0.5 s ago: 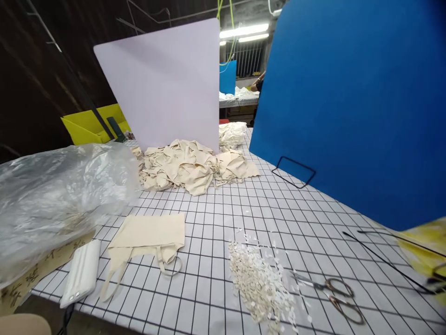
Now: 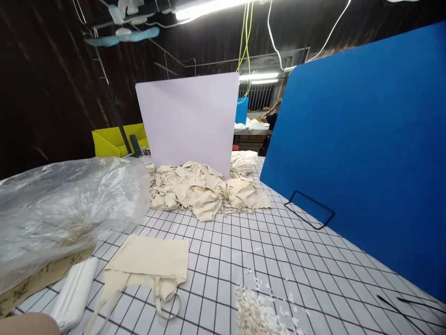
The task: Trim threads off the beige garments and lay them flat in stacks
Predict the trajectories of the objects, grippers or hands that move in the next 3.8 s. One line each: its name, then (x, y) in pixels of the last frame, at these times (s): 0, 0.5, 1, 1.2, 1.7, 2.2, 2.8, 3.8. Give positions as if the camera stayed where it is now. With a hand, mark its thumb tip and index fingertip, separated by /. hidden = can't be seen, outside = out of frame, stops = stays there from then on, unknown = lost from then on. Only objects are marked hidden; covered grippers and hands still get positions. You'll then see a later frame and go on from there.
beige strappy garment: (247, 195) (247, 195) (249, 188) (244, 179) (198, 205) (217, 216) (225, 216) (220, 224)
heap of small white clips: (261, 312) (261, 312) (261, 312) (261, 312) outside (300, 327) (306, 322) (295, 310)

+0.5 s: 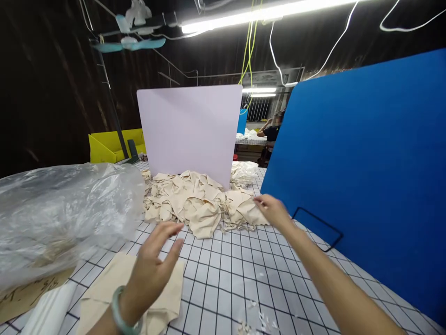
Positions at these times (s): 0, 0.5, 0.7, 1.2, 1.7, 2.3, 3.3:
beige strappy garment: (245, 208) (250, 204) (245, 195) (196, 223) (217, 237) (226, 237) (220, 247)
heap of small white clips: (256, 324) (256, 324) (256, 324) outside outside outside outside
left hand: (185, 244)/(190, 234) (208, 246)/(211, 245) (236, 228)/(223, 202) (205, 208)/(203, 204) (224, 223)/(220, 217) (249, 232)/(244, 227) (222, 217)/(229, 217)
right hand: (245, 204)/(247, 199) (245, 184)/(242, 187) (242, 159)/(244, 163) outside outside/(297, 320) outside outside/(308, 331)

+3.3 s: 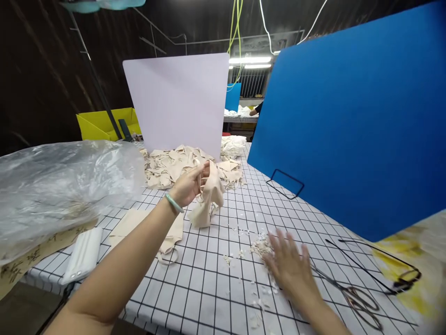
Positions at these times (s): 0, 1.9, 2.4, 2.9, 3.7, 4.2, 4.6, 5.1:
beige strappy garment: (209, 195) (202, 209) (189, 202) (177, 212) (196, 215) (201, 221) (201, 219) (208, 222)
heap of small white clips: (265, 249) hidden hidden hidden (262, 267) (266, 257) (261, 251) (261, 251)
left hand: (207, 163)/(213, 164) (189, 209)/(182, 201) (176, 186)/(174, 183) (190, 192)/(196, 190) (164, 202)/(172, 186) (178, 221)/(174, 204) (182, 225)/(179, 202) (181, 228)/(186, 216)
right hand: (260, 259)/(264, 233) (209, 186)/(206, 186) (206, 207)/(203, 202) unknown

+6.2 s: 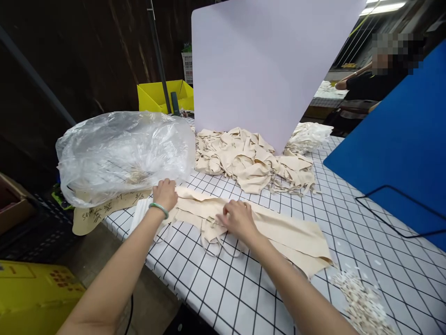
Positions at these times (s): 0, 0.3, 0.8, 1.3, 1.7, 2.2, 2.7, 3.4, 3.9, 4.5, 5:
beige strappy garment: (286, 237) (286, 237) (292, 235) (270, 225) (277, 227) (275, 224) (280, 222) (283, 223) (283, 220) (286, 219) (279, 220)
left hand: (177, 193)/(178, 188) (205, 213)/(212, 210) (258, 226)/(261, 216) (237, 200)/(239, 193) (248, 210)/(249, 198) (244, 200)/(250, 190) (281, 238)/(294, 241) (316, 266)/(311, 271) (314, 268)/(311, 273) (329, 244)/(323, 244) (296, 247)/(304, 250)
right hand: (221, 216)/(224, 217) (232, 261)/(230, 262) (295, 280)/(287, 278) (322, 223)/(322, 228) (309, 220)/(314, 224) (311, 222)/(313, 213) (302, 271)/(311, 281) (380, 267)/(365, 266) (376, 227)/(364, 226) (325, 243)/(321, 256) (314, 257)/(309, 263)

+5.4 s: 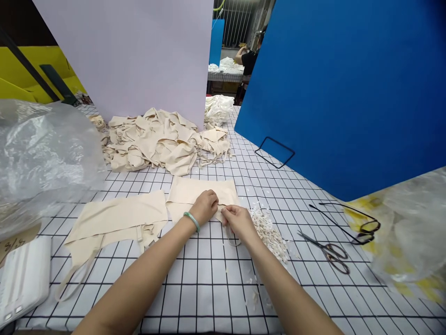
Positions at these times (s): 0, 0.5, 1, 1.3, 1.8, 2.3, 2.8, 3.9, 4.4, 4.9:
left hand: (214, 203)/(219, 206) (214, 201)/(218, 203) (214, 200)/(219, 202) (214, 196)/(219, 199) (226, 199)/(226, 186) (174, 206)/(172, 208) (168, 240)/(168, 245) (178, 220)/(183, 212) (184, 228)/(183, 233) (186, 209)/(193, 211)
right hand: (222, 210)/(223, 216) (220, 202)/(221, 208) (217, 200)/(221, 206) (221, 199)/(223, 204) (236, 222)/(234, 223) (218, 202)/(220, 190) (170, 240)/(164, 240) (190, 201)/(189, 208) (182, 229)/(187, 241) (193, 215)/(192, 218)

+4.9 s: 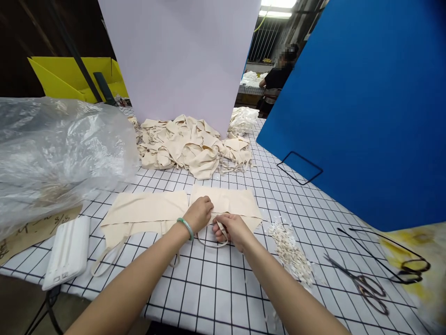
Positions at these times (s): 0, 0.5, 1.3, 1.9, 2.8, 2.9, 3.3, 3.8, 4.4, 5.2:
beige strappy garment: (145, 212) (145, 212) (145, 212) (145, 212) (145, 212) (145, 212) (145, 212) (145, 212) (145, 212) (147, 186)
beige strappy garment: (225, 206) (226, 205) (225, 205) (225, 209) (226, 212) (235, 210) (220, 181) (150, 220) (155, 215) (154, 173)
left hand: (208, 210)/(214, 213) (209, 206)/(211, 209) (210, 206)/(211, 210) (205, 212)/(211, 211) (195, 198)/(194, 194) (200, 194)/(201, 190) (159, 174)/(158, 165) (112, 208)/(113, 205) (118, 205)/(120, 201) (97, 181)/(92, 174)
right hand: (215, 217)/(215, 220) (216, 208)/(214, 210) (215, 208)/(213, 210) (216, 223)/(216, 223) (244, 200)/(250, 203) (252, 195)/(258, 194) (256, 176)/(264, 165) (173, 206)/(177, 202) (181, 202)/(184, 197) (194, 168)/(201, 158)

